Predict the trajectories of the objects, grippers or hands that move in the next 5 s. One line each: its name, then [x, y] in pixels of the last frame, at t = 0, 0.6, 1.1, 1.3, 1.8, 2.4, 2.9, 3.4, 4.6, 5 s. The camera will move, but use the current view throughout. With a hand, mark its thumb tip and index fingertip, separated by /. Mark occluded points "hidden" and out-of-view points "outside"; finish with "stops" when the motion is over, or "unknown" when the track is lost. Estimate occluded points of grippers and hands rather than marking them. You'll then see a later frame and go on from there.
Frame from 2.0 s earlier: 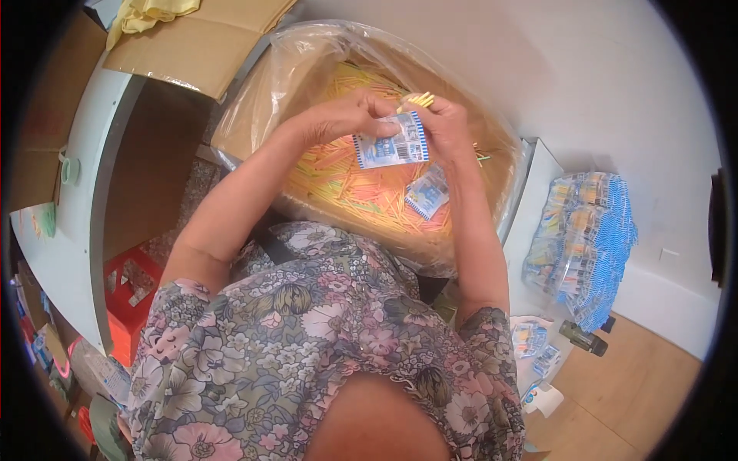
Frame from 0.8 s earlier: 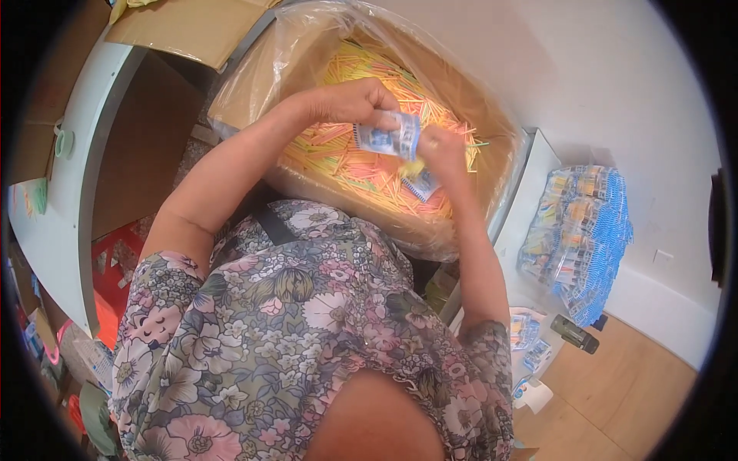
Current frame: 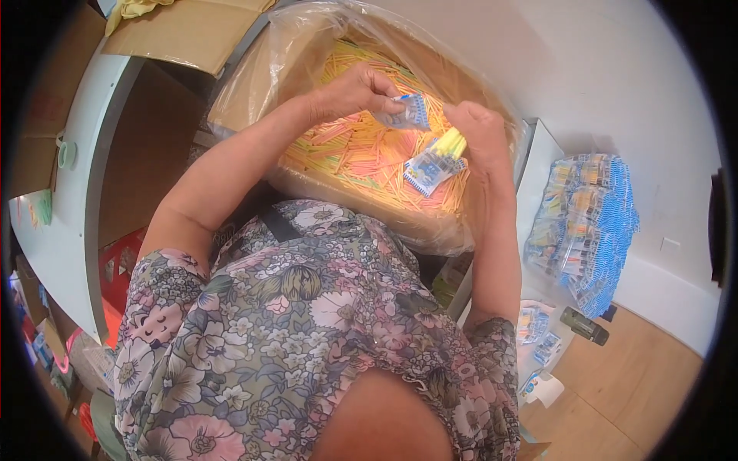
blue and white plastic packet: [402, 113] [401, 120] [400, 149] [402, 142] [407, 113] [408, 125] [415, 118] [414, 111] [530, 326] [537, 322]
blue and white plastic packet: [432, 169] [432, 169] [432, 169] [432, 169] [432, 169] [432, 169] [432, 169] [432, 169] [439, 152] [461, 160]
bunch of yellow sticks: [450, 143] [444, 155] [428, 118] [449, 121] [447, 162] [447, 132] [441, 108] [423, 99] hidden hidden
left hand: [399, 110]/[403, 109] [398, 115]/[399, 118] [399, 145]/[396, 146] [406, 134]/[405, 139] [395, 115]/[400, 115] [399, 127]/[408, 125] [402, 120]/[406, 121] [403, 106]/[405, 114] [417, 146]/[421, 112] [436, 140]/[444, 129]
right hand: [447, 112]/[453, 127] [437, 127]/[442, 143] [410, 106]/[417, 115] [426, 108]/[430, 115] [439, 142]/[444, 152] [443, 107]/[450, 120] [436, 87]/[443, 100] [418, 111]/[442, 85] [534, 328]/[545, 337] [494, 196]/[515, 187]

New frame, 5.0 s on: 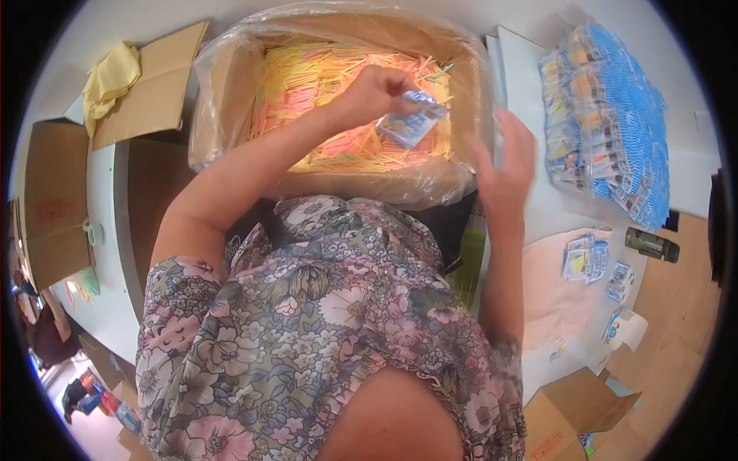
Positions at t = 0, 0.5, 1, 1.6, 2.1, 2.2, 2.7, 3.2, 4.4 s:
blue and white plastic packet: [421, 108] [299, 53] [290, 53] [326, 102] [335, 155] [332, 150] [362, 157] [367, 147] [374, 159]
left hand: [410, 107]/[414, 93] [310, 57]/[318, 58] [315, 58]/[325, 54] [353, 117]/[362, 116] [368, 124]/[366, 125] [371, 122]/[364, 123] [379, 121]/[377, 122] [388, 119]/[385, 113] [393, 129]/[391, 128]
right hand: [485, 132]/[500, 113] [368, 119]/[368, 111] [370, 121]/[369, 121] [364, 87]/[369, 93] [356, 91]/[348, 77] [349, 91]/[346, 87] [370, 90]/[373, 87] [374, 90]/[376, 87] [415, 103]/[415, 98]

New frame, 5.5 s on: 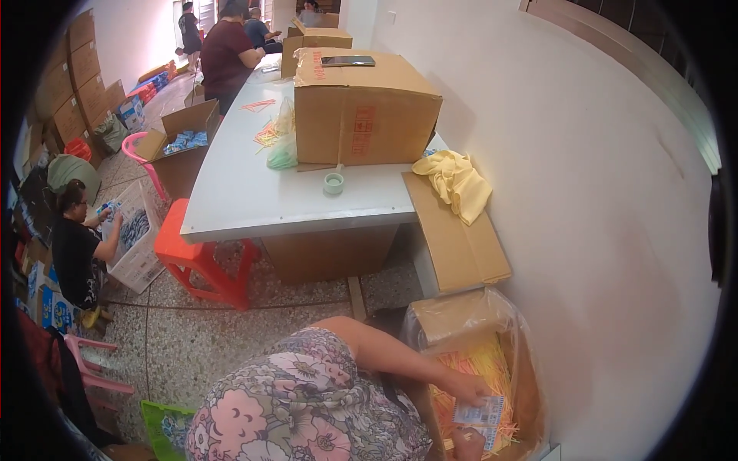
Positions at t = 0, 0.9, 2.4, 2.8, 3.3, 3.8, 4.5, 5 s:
blue and white plastic packet: [479, 415] [494, 402] [494, 410] [485, 416] outside outside outside outside
blue and white plastic packet: [475, 432] [475, 432] [475, 432] [475, 432] [475, 432] [475, 432] [479, 418] [507, 429]
left hand: [482, 407]/[475, 406] [480, 392]/[478, 390] [489, 406]/[484, 408] [473, 415]/[478, 414] [458, 392]/[460, 392] [467, 402]/[470, 395] [482, 408]/[484, 400] [505, 418]/[503, 419]
right hand: [453, 432]/[454, 432] [463, 425]/[466, 427] [495, 405]/[511, 395] [487, 420]/[499, 412] outside unknown

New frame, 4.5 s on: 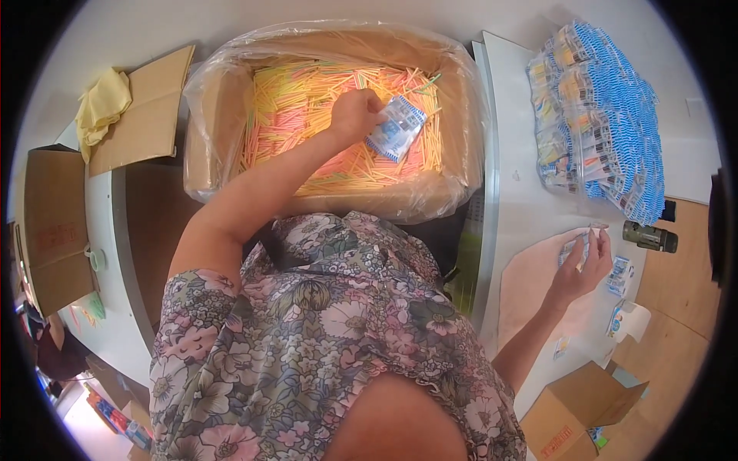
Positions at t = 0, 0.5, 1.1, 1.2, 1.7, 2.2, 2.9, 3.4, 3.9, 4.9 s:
blue and white plastic packet: [395, 127] [418, 107] [296, 71] [297, 68] [324, 100] [351, 134] [354, 132] [351, 158] [349, 164] [343, 122]
bunch of yellow and orange sticks: hidden hidden hidden hidden hidden [356, 101] [363, 93] [368, 87] [380, 83] [381, 136]
left hand: [384, 118]/[376, 112] [400, 103]/[404, 105] [292, 73]/[301, 72] [294, 72]/[303, 72] unknown
right hand: [583, 240]/[594, 232] [434, 109]/[442, 98] [353, 127]/[350, 125] [355, 125]/[351, 126] [353, 128]/[353, 129] [343, 108]/[365, 107] [343, 89]/[346, 83] [344, 88]/[353, 93] [353, 86]/[364, 91] [364, 120]/[376, 125]

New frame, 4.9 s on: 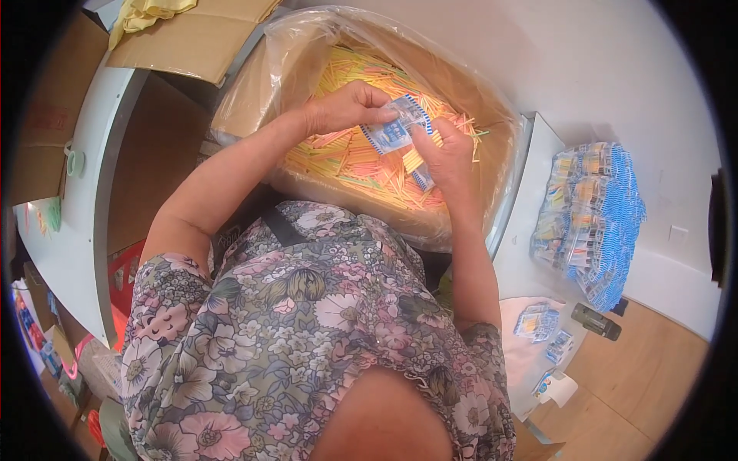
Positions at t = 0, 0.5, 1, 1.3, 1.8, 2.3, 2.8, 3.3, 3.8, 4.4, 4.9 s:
blue and white plastic packet: [395, 124] [394, 123] [394, 114] [399, 124] [402, 124] [406, 119] [511, 265] [532, 311] [540, 318] stops
blue and white plastic packet: [424, 175] [424, 175] [424, 175] [424, 175] [424, 175] [424, 175] [424, 175] [431, 143] [438, 130] [420, 85] [358, 31]
bunch of yellow and orange sticks: [421, 152] [432, 158] [430, 164] [436, 136] [431, 113] [404, 120] [499, 262] [524, 308] hidden hidden hidden
left hand: [394, 119]/[398, 124] [393, 119]/[396, 123] [386, 118]/[389, 116] [386, 128]/[393, 122] [391, 129]/[399, 123] [394, 111]/[396, 120] [402, 135]/[404, 127] [414, 149]/[416, 114] [417, 128]/[421, 113] [405, 75]/[406, 77] [348, 25]/[358, 29]
right hand: [413, 131]/[420, 140] [422, 138]/[431, 148] [417, 142]/[426, 154] [434, 105]/[439, 122] [427, 86]/[431, 99] [432, 87]/[431, 79] [518, 267]/[530, 255] [540, 313]/[550, 311] [525, 251]/[538, 245] [425, 85]/[430, 88] [370, 103]/[375, 98]

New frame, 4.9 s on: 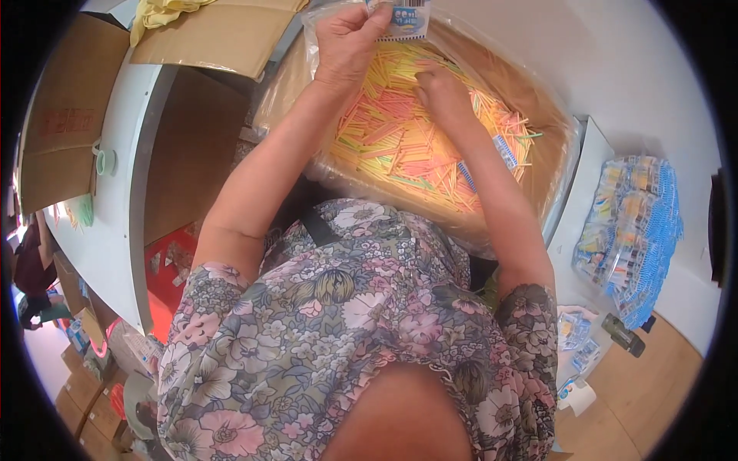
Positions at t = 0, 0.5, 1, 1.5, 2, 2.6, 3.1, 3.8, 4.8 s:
blue and white plastic packet: [400, 16] [407, 15] [405, 17] [443, 85] [467, 121] [472, 128] [471, 124] [472, 129] [562, 327]
bunch of yellow sticks: hidden hidden [425, 79] [476, 70] [475, 88] [481, 180] [517, 171] [490, 121] [554, 327]
left hand: [389, 7]/[401, 11] [397, 19]/[404, 24] [391, 23]/[400, 28] [439, 84]/[441, 87] [459, 131]/[461, 128] [463, 118]/[473, 119] [457, 126]/[457, 123] [462, 121]/[466, 123] [467, 143]/[465, 113]
right hand: [417, 88]/[422, 82] [410, 85]/[410, 86] [413, 69]/[410, 73] [465, 63]/[449, 55] [470, 88]/[460, 84] [481, 161]/[488, 161] [510, 142]/[508, 152] [501, 108]/[501, 110] [567, 328]/[576, 331]

